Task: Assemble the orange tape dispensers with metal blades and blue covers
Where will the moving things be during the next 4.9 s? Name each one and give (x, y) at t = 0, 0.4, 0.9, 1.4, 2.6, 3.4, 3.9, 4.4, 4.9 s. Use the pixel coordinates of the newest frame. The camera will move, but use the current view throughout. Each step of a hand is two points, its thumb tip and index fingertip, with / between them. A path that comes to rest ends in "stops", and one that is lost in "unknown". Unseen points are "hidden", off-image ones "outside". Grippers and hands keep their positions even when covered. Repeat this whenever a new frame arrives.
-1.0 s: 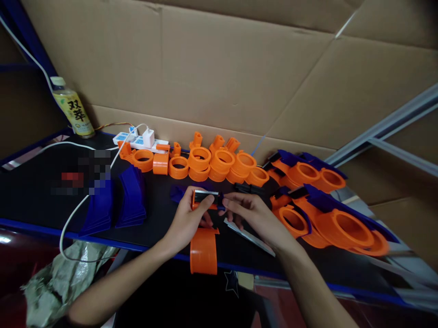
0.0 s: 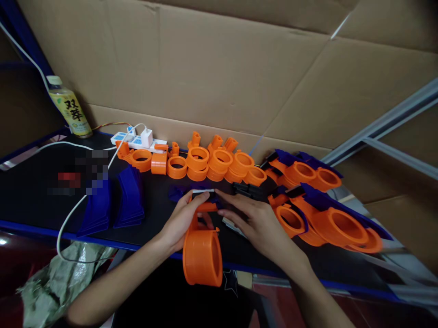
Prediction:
orange tape dispenser: (202, 242) (198, 250) (197, 254) (196, 254) (205, 263) (226, 259) (216, 221) (194, 247) (207, 284)
small blue end cap: (219, 203) (220, 208) (223, 213) (223, 213) (229, 216) hidden hidden hidden hidden
left hand: (211, 192)/(210, 192) (214, 197)/(213, 199) (220, 204)/(213, 205) (216, 198)/(213, 202) (225, 215)/(218, 208) (214, 211)/(220, 189) (190, 182)/(209, 174) (201, 198)/(221, 196) (209, 240)/(253, 244)
right hand: (221, 211)/(214, 189) (221, 218)/(219, 198) (221, 224)/(228, 211) (222, 225)/(230, 214) (226, 228)/(233, 214) (245, 224)/(237, 204) (222, 213)/(212, 213) (212, 186)/(207, 197) unknown

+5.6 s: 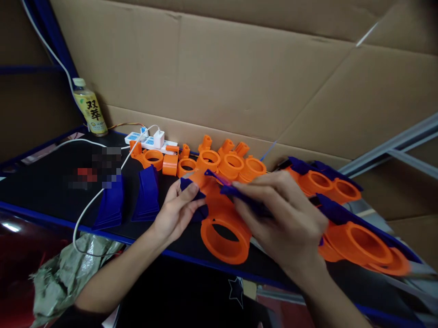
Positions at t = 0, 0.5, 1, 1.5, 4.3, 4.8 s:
orange tape dispenser: (220, 219) (221, 215) (220, 216) (225, 228) hidden (295, 185)
curved blue cover: (240, 193) (229, 195) (244, 225) (244, 240) hidden hidden
small blue end cap: (187, 186) (198, 196) hidden hidden hidden hidden
left hand: (201, 184)/(204, 177) (214, 195)/(203, 182) (239, 249)/(219, 192) (244, 271)/(233, 203) (246, 228)/(251, 229) (247, 230)/(252, 231)
right hand: (241, 191)/(234, 185) (233, 206)/(228, 205) (239, 210)/(240, 200) (243, 220)/(244, 217) unknown

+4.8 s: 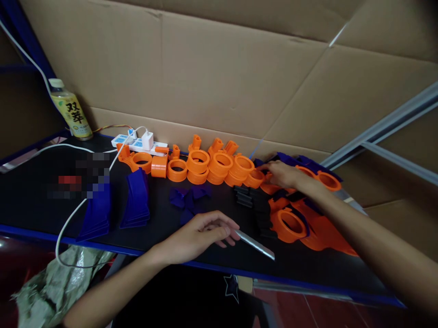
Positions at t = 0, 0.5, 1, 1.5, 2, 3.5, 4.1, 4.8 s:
orange tape dispenser: (254, 177) (253, 178) hidden (202, 228) (205, 230) (219, 244) (224, 249) (184, 226)
serrated metal blade: hidden hidden hidden (229, 226) (232, 226) (217, 191) (217, 194) (206, 188)
black plastic blade holder: hidden hidden hidden hidden hidden (241, 196) (217, 201) (181, 177)
left hand: (235, 227)/(241, 228) (236, 229)/(242, 229) (215, 199)/(220, 188) (201, 186)/(199, 187) (204, 187)/(203, 191) (215, 199)/(211, 199) (220, 206)/(218, 200) (176, 172)/(190, 179)

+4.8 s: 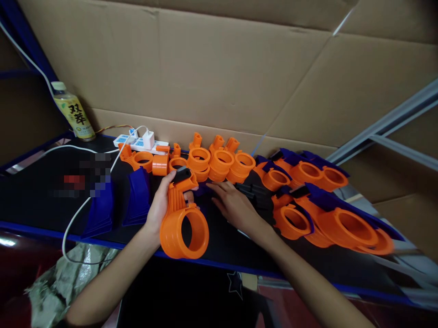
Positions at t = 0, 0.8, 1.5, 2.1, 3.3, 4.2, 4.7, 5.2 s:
orange tape dispenser: (183, 223) (189, 229) (194, 230) (205, 239) (207, 271) (199, 221) (202, 242) (206, 270)
small blue end cap: hidden (214, 191) (216, 187) (213, 192) (230, 216) hidden hidden (206, 210)
serrated metal blade: (206, 185) (194, 178) (195, 179) (198, 187) (216, 197) hidden hidden (227, 208)
black plastic blade holder: (181, 175) (192, 185) (194, 185) (198, 193) (215, 206) hidden hidden hidden
left hand: (176, 170)/(190, 177) (188, 177)/(201, 185) (189, 176)/(196, 185) (206, 189)/(204, 191) (207, 214)/(225, 196) (185, 179)/(193, 173) unknown
right hand: (214, 198)/(206, 186) (212, 195)/(210, 183) (219, 191)/(215, 173) (208, 194)/(210, 187) (222, 232)/(229, 201) (213, 217)/(208, 212) (164, 185)/(169, 187) (144, 184)/(147, 171)

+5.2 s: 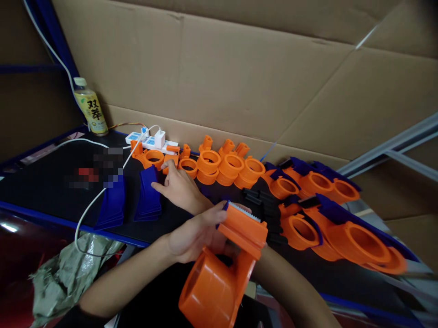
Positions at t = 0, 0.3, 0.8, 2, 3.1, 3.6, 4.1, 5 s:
orange tape dispenser: (222, 272) (228, 270) (238, 214) (247, 228) (236, 231) (274, 206) (289, 175) (288, 177)
curved blue cover: (149, 187) (160, 168) (256, 186) (247, 203) (258, 246) (258, 182) (287, 161) (287, 161)
small blue end cap: (222, 212) (218, 211) (204, 193) (213, 198) hidden hidden hidden hidden
serrated metal blade: (244, 212) (239, 203) hidden hidden (216, 224) hidden hidden hidden
left hand: (226, 209)/(249, 215) (221, 201)/(251, 206) (211, 192)/(206, 178) (221, 199)/(214, 188) (250, 271)/(233, 206) (222, 197)/(209, 180) (235, 205)/(240, 202) (242, 215)/(249, 216)
right hand: (156, 182)/(160, 169) (172, 168)/(169, 151) (266, 190)/(264, 183) (263, 215)/(264, 223) (250, 225)/(248, 220) (264, 212)/(278, 176) (284, 172)/(291, 160) (279, 175)/(293, 166)

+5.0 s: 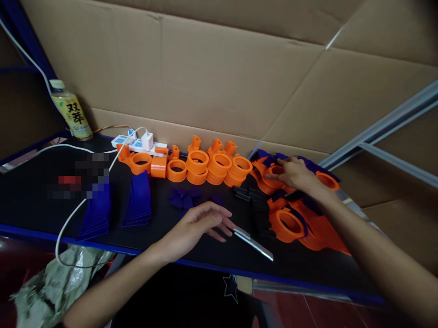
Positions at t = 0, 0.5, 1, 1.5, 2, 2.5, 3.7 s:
orange tape dispenser: (272, 172) (274, 172) (270, 169) (257, 177) stops
orange tape dispenser: (240, 165) (240, 165) (240, 165) (240, 165) (239, 165) (244, 160) (205, 239)
curved blue cover: (271, 158) (272, 158) (265, 157) (258, 165) stops
serrated metal blade: hidden hidden hidden hidden hidden (237, 229) (229, 219)
left hand: (226, 213)/(234, 214) (225, 214)/(232, 216) (225, 216)/(233, 217) (225, 216)/(233, 218) (226, 215)/(233, 216) (211, 197)/(216, 189) (212, 197)/(210, 197)
right hand: (265, 171)/(277, 162) (269, 172)/(279, 160) (263, 170)/(272, 156) (247, 173)/(253, 166) (250, 172)/(242, 159) (248, 183)/(247, 181) (230, 221)/(230, 222)

